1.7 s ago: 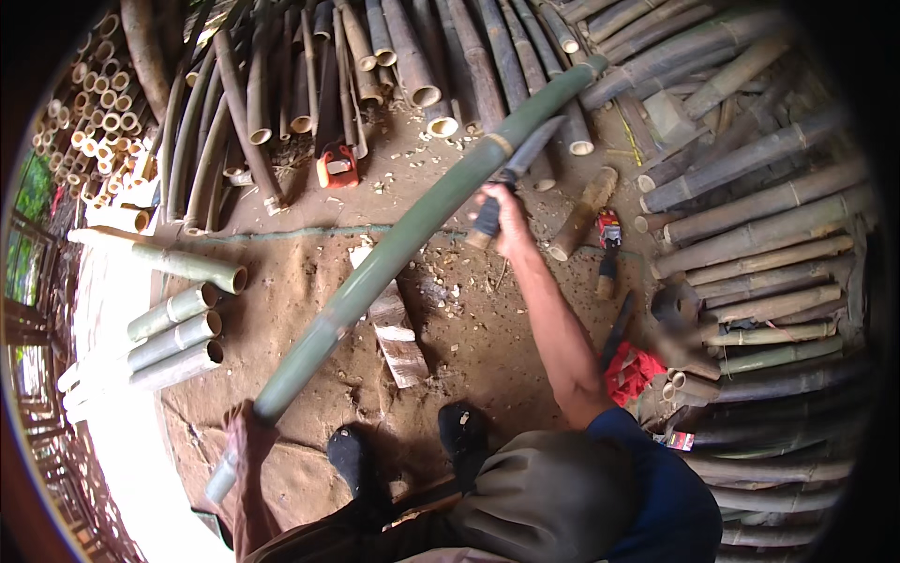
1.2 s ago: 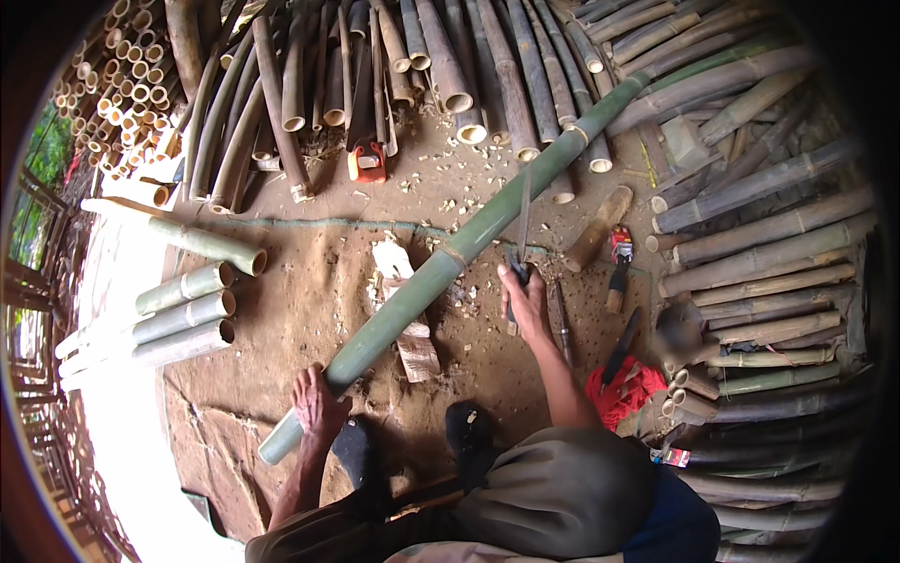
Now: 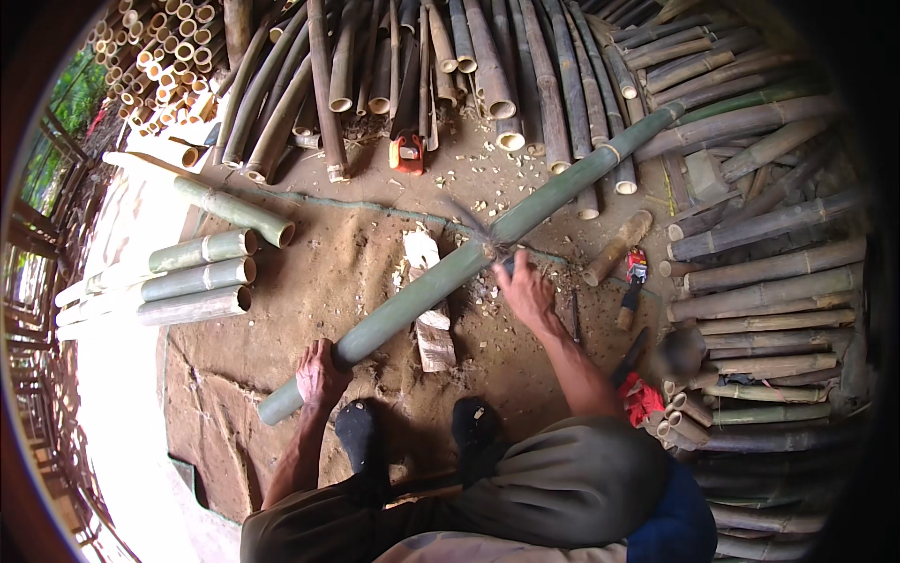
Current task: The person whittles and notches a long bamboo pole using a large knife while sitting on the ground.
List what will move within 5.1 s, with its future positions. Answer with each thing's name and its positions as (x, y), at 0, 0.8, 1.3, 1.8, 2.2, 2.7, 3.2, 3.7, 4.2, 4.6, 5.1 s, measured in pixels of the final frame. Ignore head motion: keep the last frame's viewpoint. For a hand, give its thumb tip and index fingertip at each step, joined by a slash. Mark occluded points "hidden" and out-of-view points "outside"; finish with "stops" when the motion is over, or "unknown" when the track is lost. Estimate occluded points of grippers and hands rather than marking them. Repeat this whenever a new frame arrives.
long green bamboo pole: (478, 251) (470, 249) (459, 268) (443, 278) stops
large knife with dark handle: (485, 239) (463, 263) (497, 264) (469, 281) (473, 273) (460, 274) (464, 287) (467, 274) (466, 277) (495, 260) (449, 293)
left hand: (341, 364)/(332, 350) (341, 370)/(328, 348) (325, 397)/(315, 376) (307, 398)/(300, 379) (305, 400)/(299, 382) (304, 399)/(297, 383) (307, 397)/(299, 376) (307, 397)/(299, 384) stops
right hand: (498, 262)/(516, 261) (477, 292)/(494, 284) (498, 305)/(502, 295) (481, 306)/(479, 307) (489, 290)/(487, 296) (479, 295)/(476, 303) (474, 304)/(470, 313) (487, 296)/(488, 303) (481, 295)/(478, 302) (488, 281)/(484, 291) (464, 309)/(464, 316)

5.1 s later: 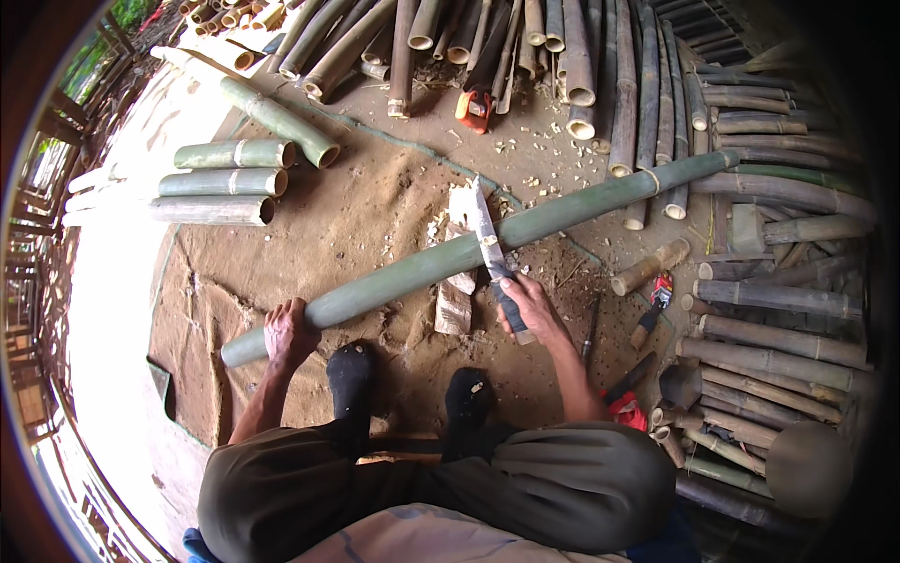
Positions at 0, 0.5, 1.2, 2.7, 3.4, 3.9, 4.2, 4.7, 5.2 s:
long green bamboo pole: (482, 245) (486, 243) (482, 237) (512, 232) (524, 228) (511, 231) (512, 227) (503, 225) (510, 224)
large knife with dark handle: (494, 259) (431, 298) (456, 282) (499, 256) (578, 239) (536, 249) (547, 241) (516, 245) (494, 254)
left hand: (308, 324)/(304, 311) (310, 325)/(306, 309) (309, 330)/(304, 307) (350, 303)/(344, 288) (358, 302)/(356, 278) (353, 317)/(349, 286) (359, 315)/(356, 278) (345, 313)/(341, 273) (348, 309)/(340, 279)
right hand: (505, 280)/(500, 287) (454, 319)/(452, 326) (483, 303)/(480, 310) (519, 283)/(532, 280) (557, 261)/(570, 263) (531, 275)/(548, 272) (552, 263)/(561, 266) (532, 266)/(547, 263) (520, 274)/(537, 269)

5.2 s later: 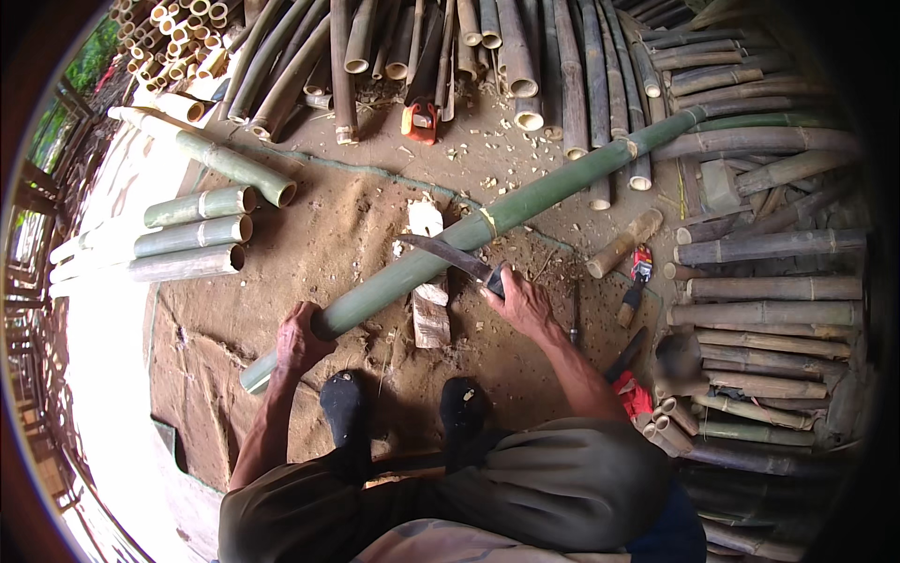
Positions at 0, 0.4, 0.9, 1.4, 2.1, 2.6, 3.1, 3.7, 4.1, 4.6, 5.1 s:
long green bamboo pole: (478, 228) (499, 232) (493, 231) (473, 229) (492, 224) (506, 238) (556, 151) outside hidden hidden hidden
large knife with dark handle: (464, 262) (558, 235) (531, 240) (494, 243) (556, 266) (548, 310) (548, 310) (548, 310) hidden hidden hidden
left hand: (333, 338)/(321, 310) (345, 347)/(335, 314) (345, 342)/(330, 311) (341, 337)/(327, 306) (337, 343)/(325, 306) (347, 377)/(335, 345) (361, 321)/(342, 288) (381, 210)/(353, 154) (345, 246)/(337, 174) unknown
right hand: (496, 276)/(512, 269) (522, 267)/(537, 265) (517, 266)/(535, 262) (511, 269)/(527, 262) (552, 266)/(554, 278) (521, 243)/(514, 241) (553, 156)/(555, 130) outside (267, 16)/outside (179, 63)/outside (366, 283)/(355, 191)

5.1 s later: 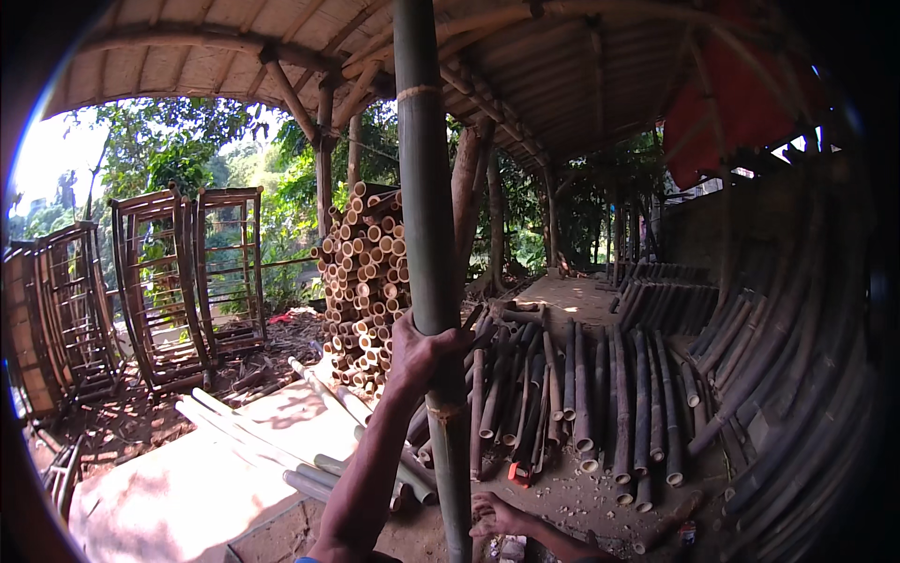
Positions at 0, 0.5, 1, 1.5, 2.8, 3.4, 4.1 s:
long green bamboo pole: (432, 274) (481, 325) (403, 452) (377, 545) (401, 547) stops
large knife with dark handle: hidden hidden hidden hidden outside outside (521, 547)
left hand: (460, 338)/(444, 327) (498, 344)/(485, 336) (420, 445)/(419, 447) (370, 526)/(372, 530) (404, 560)/(413, 534) outside/(437, 555) outside/(436, 555)
right hand: (464, 535)/(467, 497) (571, 551)/(589, 529) (634, 550)/(657, 529) outside/(638, 541) outside outside (530, 558)/(537, 545)

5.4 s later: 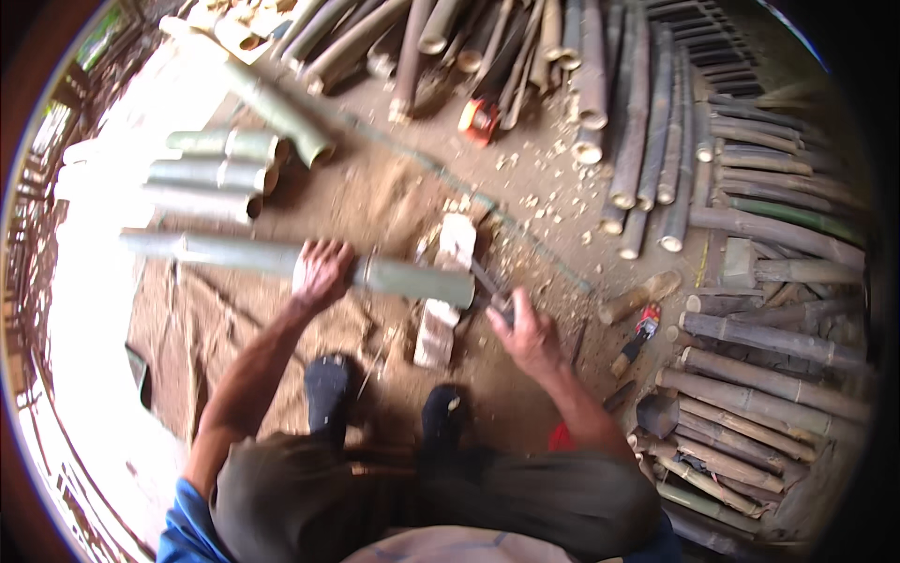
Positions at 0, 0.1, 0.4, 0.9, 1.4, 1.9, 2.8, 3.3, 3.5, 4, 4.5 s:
long green bamboo pole: (300, 262) (303, 246) (291, 247) (287, 249) (300, 248) (299, 250) (302, 251) (300, 255) stops
large knife with dark handle: (488, 284) (491, 275) (466, 252) (467, 256) (477, 264) (504, 275) (502, 275) (488, 260) (497, 271) (501, 276) (509, 275)
left hand: (353, 253)/(350, 242) (357, 250)/(351, 244) (348, 277)/(351, 245) (339, 281)/(340, 254) (345, 269)/(350, 247) (345, 265)/(350, 249) (339, 278)/(344, 252) (344, 259)/(343, 248) (350, 258)/(347, 247) (345, 274)/(346, 249) (349, 262)/(346, 241)
right hand: (495, 310)/(511, 298) (495, 304)/(513, 295) (485, 296)/(507, 284) (482, 295)/(502, 281) (498, 302)/(515, 289) (519, 313)/(535, 302) (521, 314)/(537, 300) (510, 309)/(527, 294) (508, 311)/(524, 300) (521, 313)/(535, 302) (529, 306)/(543, 298)

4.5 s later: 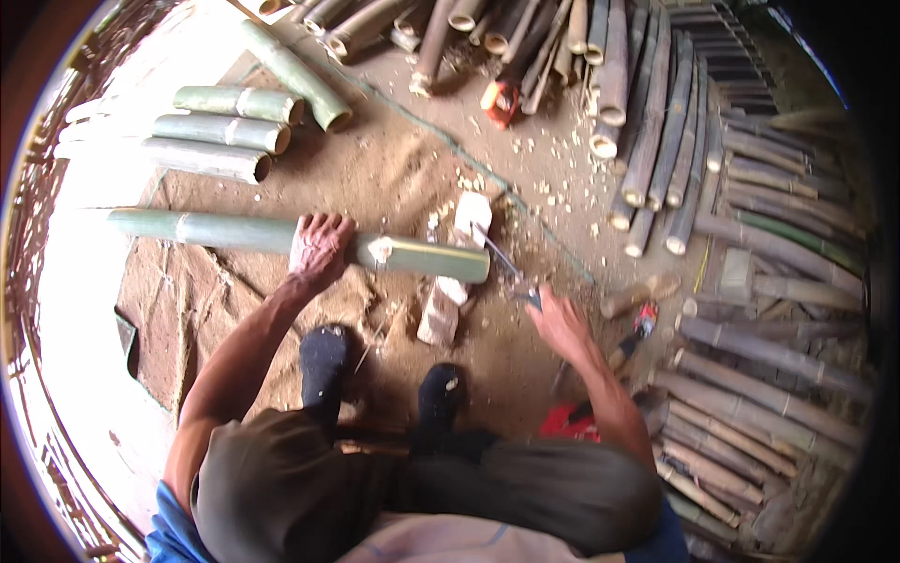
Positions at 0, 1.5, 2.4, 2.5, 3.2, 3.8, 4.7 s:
long green bamboo pole: (298, 238) (295, 246) (297, 247) (300, 246) (296, 252) (356, 243) (356, 253)
large knife with dark handle: (509, 267) (502, 266) (519, 272) (508, 270) (528, 255) (512, 297) (519, 296)
left hand: (348, 245)/(347, 223) (339, 265)/(344, 231) (328, 276)/(327, 251) (331, 275)/(330, 250) (291, 270)/(300, 221) (332, 261)/(337, 233) (299, 260)/(301, 234)
right hand: (527, 299)/(541, 292) (513, 310)/(532, 294) (516, 311)/(535, 298) (520, 311)/(538, 299) (533, 308)/(543, 298) (508, 317)/(503, 324) (505, 312)/(498, 323)

